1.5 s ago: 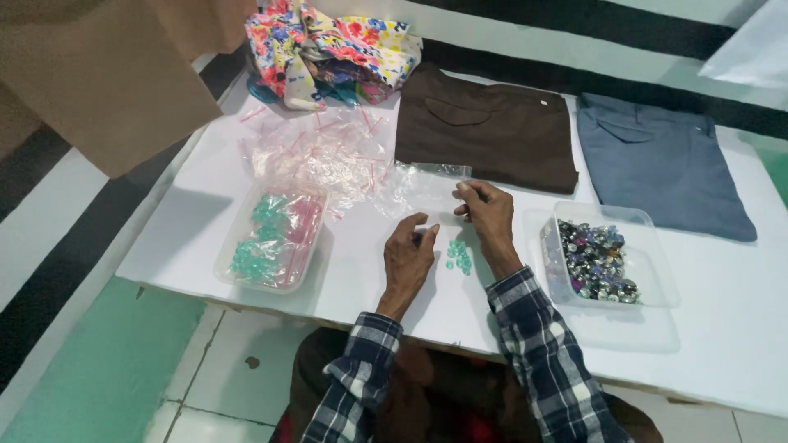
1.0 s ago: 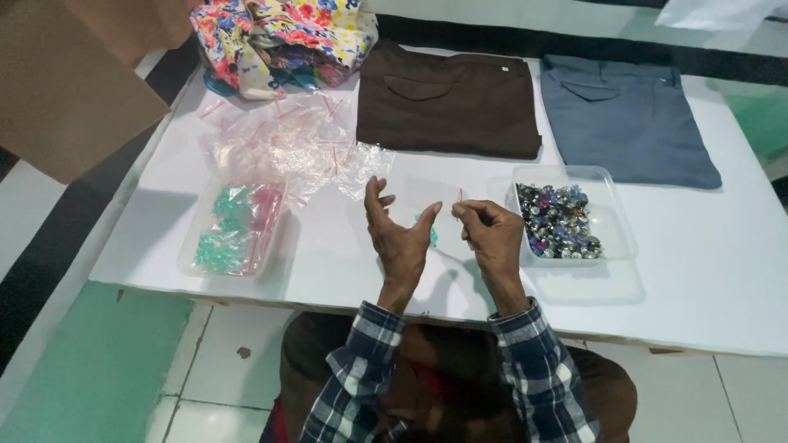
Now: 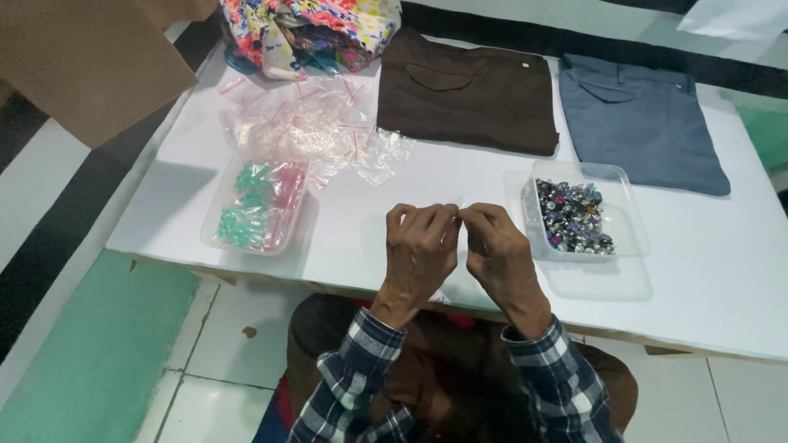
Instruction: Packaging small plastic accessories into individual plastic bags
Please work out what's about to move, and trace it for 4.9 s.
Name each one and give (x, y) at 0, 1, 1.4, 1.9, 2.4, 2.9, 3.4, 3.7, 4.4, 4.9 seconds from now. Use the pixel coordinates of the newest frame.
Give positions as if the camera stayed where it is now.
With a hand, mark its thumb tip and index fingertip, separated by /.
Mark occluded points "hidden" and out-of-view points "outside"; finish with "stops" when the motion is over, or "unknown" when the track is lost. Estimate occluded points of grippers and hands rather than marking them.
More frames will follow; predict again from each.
small clear zip bag: (458, 212) (449, 224) (453, 249) (420, 216) (421, 214) (427, 216) (437, 217) (436, 220) (433, 219) (440, 213)
left hand: (457, 221)/(459, 210) (459, 235)/(464, 193) (442, 256)/(447, 255) (411, 224)/(416, 216) (415, 227)/(415, 215) (418, 228)/(417, 216) (425, 225)/(424, 215) (429, 226)/(430, 212) (431, 222)/(430, 210) (431, 217)/(431, 208)
right hand: (473, 225)/(457, 214) (472, 238)/(462, 238) (472, 257)/(465, 258) (465, 228)/(464, 212) (453, 229)/(452, 222) (454, 223)/(457, 216) (458, 219)/(459, 213) (446, 217)/(447, 209) (445, 216)/(436, 209) (470, 191)/(464, 184)

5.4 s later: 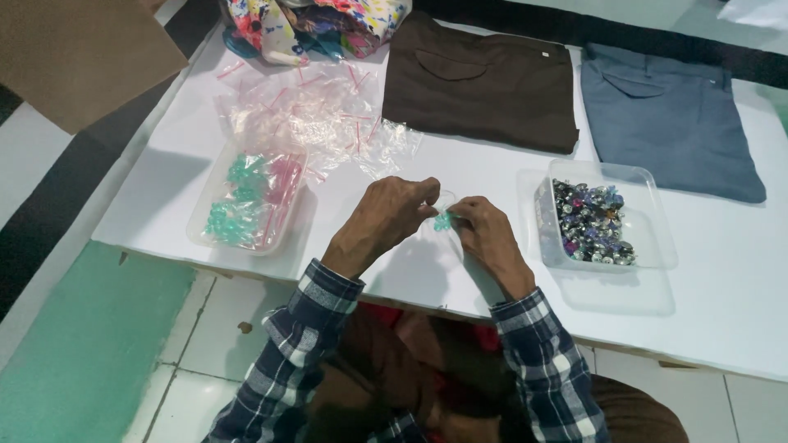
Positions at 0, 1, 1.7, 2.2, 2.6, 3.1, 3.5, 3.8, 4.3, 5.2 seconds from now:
small clear zip bag: (442, 207) (442, 196) (436, 197) (441, 201) (430, 195) (423, 193) (434, 202) (425, 193) (390, 181) (415, 190)
bunch of teal plastic beads: (443, 221) (436, 221) (436, 218) (437, 219) (429, 215) (417, 205) (428, 213) (418, 204) (383, 195) (412, 204)
left hand: (429, 214)/(430, 204) (437, 207)/(440, 189) (430, 201)/(429, 186) (434, 203)/(436, 190) (425, 199)/(422, 185) (418, 198)/(416, 184) (433, 202)/(431, 188) (419, 197)/(415, 183) (381, 188)/(373, 173) (415, 197)/(409, 182)
right hand: (459, 222)/(446, 212) (449, 195)/(440, 174) (449, 225)/(453, 215) (470, 192)/(477, 187) (457, 195)/(460, 187) (452, 222)/(454, 210) (445, 187)/(446, 172) (453, 182)/(451, 170) (412, 186)/(408, 176) (426, 183)/(420, 166)

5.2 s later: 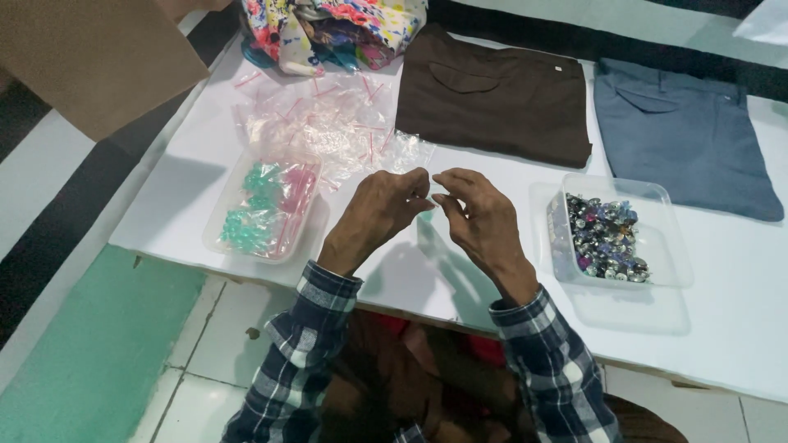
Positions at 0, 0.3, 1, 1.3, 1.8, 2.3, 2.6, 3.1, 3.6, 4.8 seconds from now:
small clear zip bag: (428, 202) (438, 212) (455, 233) (451, 238) (446, 237) (451, 238) (454, 218) (298, 195) (277, 190) (279, 204)
bunch of teal plastic beads: (425, 215) (433, 222) (457, 246) (453, 248) (446, 246) (451, 251) (454, 243) (270, 198) (258, 191) (267, 202)
left hand: (428, 208)/(423, 194) (441, 214)/(436, 195) (470, 237)/(453, 223) (469, 235)/(464, 220) (453, 229)/(458, 222) (458, 230)/(459, 218) (447, 239)/(443, 222) (286, 178)/(284, 148) (262, 183)/(267, 171) (258, 187)/(269, 177)
right hand: (440, 196)/(435, 179) (453, 213)/(446, 209) (473, 224)/(475, 216) (467, 228)/(466, 222) (461, 226)/(460, 223) (464, 224)/(460, 219) (475, 201)/(475, 195) (320, 207)/(336, 184) (275, 215)/(278, 196) (282, 225)/(290, 218)

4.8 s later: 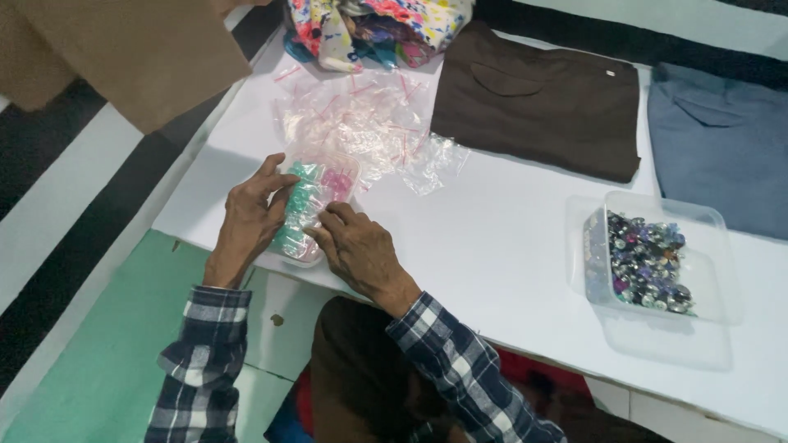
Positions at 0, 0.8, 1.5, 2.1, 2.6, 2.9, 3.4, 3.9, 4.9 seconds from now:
left hand: (291, 189)/(302, 180) (645, 295)/(663, 283) (604, 279)/(613, 279) (607, 272)/(614, 275) (621, 268)/(617, 264) (630, 282)/(620, 273) (623, 276)/(625, 276) (617, 268)/(622, 262) (654, 270)/(675, 261)
right hand: (312, 231)/(320, 223) (678, 282)/(658, 272) (668, 277)/(673, 260) (673, 269)/(649, 261) (655, 288)/(644, 278) (672, 277)/(658, 266) (671, 273)/(660, 267) (651, 291)/(646, 287) (669, 270)/(659, 263)

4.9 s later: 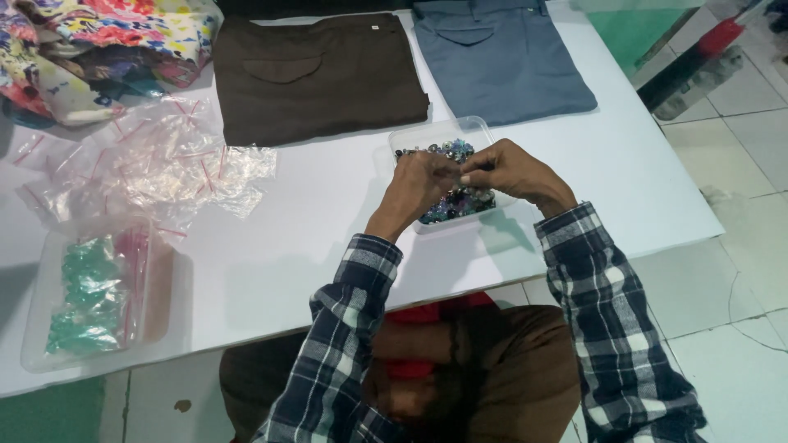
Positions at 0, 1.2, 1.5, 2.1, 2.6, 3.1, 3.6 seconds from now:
small shiny metallic button: hidden (450, 161) (446, 162) (447, 168) (442, 160) (445, 161) (364, 178)
small shiny metallic button: hidden hidden hidden hidden hidden (463, 158) (377, 182)
left hand: (452, 186)/(463, 171) (451, 168)/(448, 154) (449, 162)/(442, 152) (454, 168)/(454, 150) (443, 160)/(440, 145) (451, 161)/(446, 146) (365, 186)/(361, 175)
right hand: (464, 181)/(456, 178) (459, 188)/(451, 187) (453, 191)/(452, 185) (460, 169)/(459, 149) (463, 187)/(451, 185) (464, 158)/(459, 146) (377, 187)/(377, 174)

